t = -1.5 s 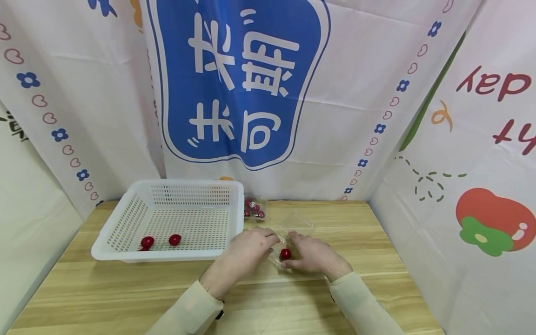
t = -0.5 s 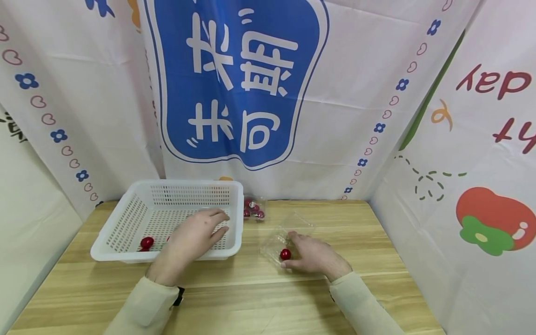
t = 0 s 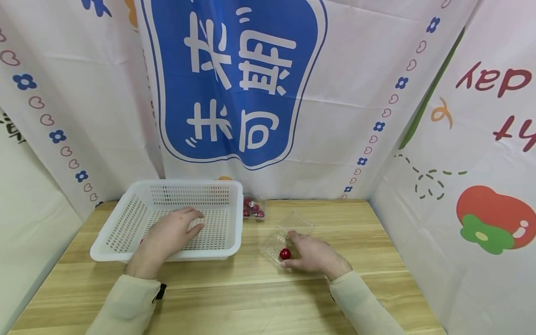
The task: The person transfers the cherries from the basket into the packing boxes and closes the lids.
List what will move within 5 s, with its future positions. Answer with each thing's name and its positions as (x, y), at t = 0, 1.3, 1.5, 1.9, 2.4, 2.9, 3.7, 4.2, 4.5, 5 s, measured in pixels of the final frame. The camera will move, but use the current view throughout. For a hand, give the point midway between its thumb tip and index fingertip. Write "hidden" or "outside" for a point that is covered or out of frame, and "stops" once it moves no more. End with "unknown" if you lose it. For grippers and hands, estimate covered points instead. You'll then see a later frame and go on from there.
red cherry: hidden (174, 238) (174, 236) (179, 233) (191, 225) (204, 221) (232, 222) (249, 227) (257, 232) (268, 242)
left hand: (197, 222) (172, 239) (173, 241) (177, 238) (190, 230) (205, 223) (231, 223) (247, 228) (255, 233) (263, 243)

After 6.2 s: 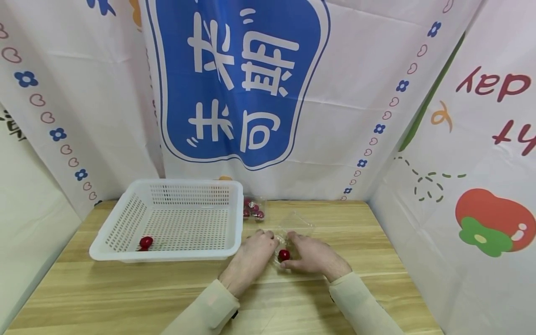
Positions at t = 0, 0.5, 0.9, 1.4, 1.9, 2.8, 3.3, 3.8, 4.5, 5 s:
red cherry: (146, 242) (146, 242) (146, 242) (146, 242) (146, 242) (146, 242) (146, 242) (151, 237) (154, 230) (170, 223)
left hand: (264, 247) (259, 236) (244, 226) (224, 220) (202, 218) (166, 219) (153, 227) (147, 241) (148, 234) (168, 226)

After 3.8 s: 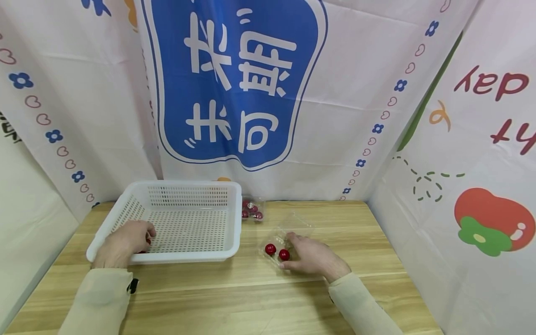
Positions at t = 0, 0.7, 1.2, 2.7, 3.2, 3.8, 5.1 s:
red cherry: (148, 239) (151, 232) (167, 225) (219, 221) (239, 226) (257, 233) hidden
left hand: (144, 242) (146, 236) (166, 228) (217, 224) (237, 227) (254, 233) (269, 240)

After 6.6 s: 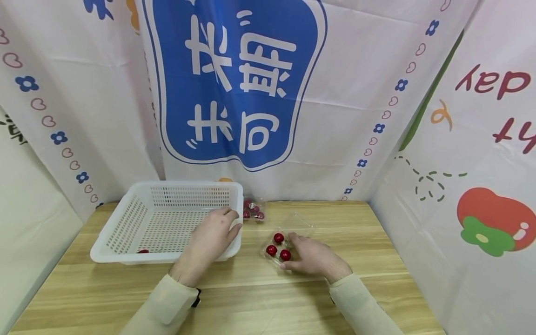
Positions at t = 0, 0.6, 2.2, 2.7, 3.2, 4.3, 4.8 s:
red cherry: (143, 251) (143, 251) hidden hidden hidden (198, 223) (219, 222)
left hand: (231, 221) (206, 224) unknown

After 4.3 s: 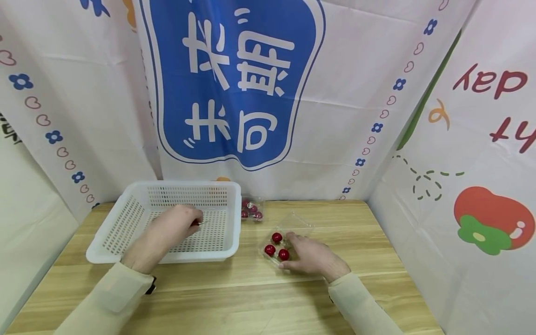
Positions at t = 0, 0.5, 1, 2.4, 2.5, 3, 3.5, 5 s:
red cherry: (195, 222) (216, 221) (238, 225) hidden hidden hidden (281, 257) (281, 257)
left hand: (194, 227) (216, 225) (237, 226) (274, 246) (274, 246) (272, 248) stops
right hand: (275, 249) (275, 249) (275, 250) (274, 250) (274, 250) (276, 248) (281, 251) (296, 215)

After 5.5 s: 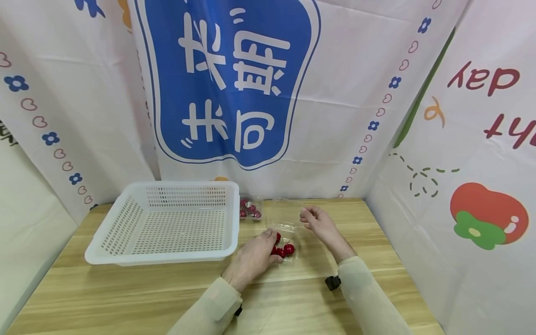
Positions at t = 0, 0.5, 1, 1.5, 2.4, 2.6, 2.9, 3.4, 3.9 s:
right hand: (295, 210) (296, 208) (293, 220) (287, 229) (283, 239) (282, 238) (288, 235) (289, 240) (290, 240)

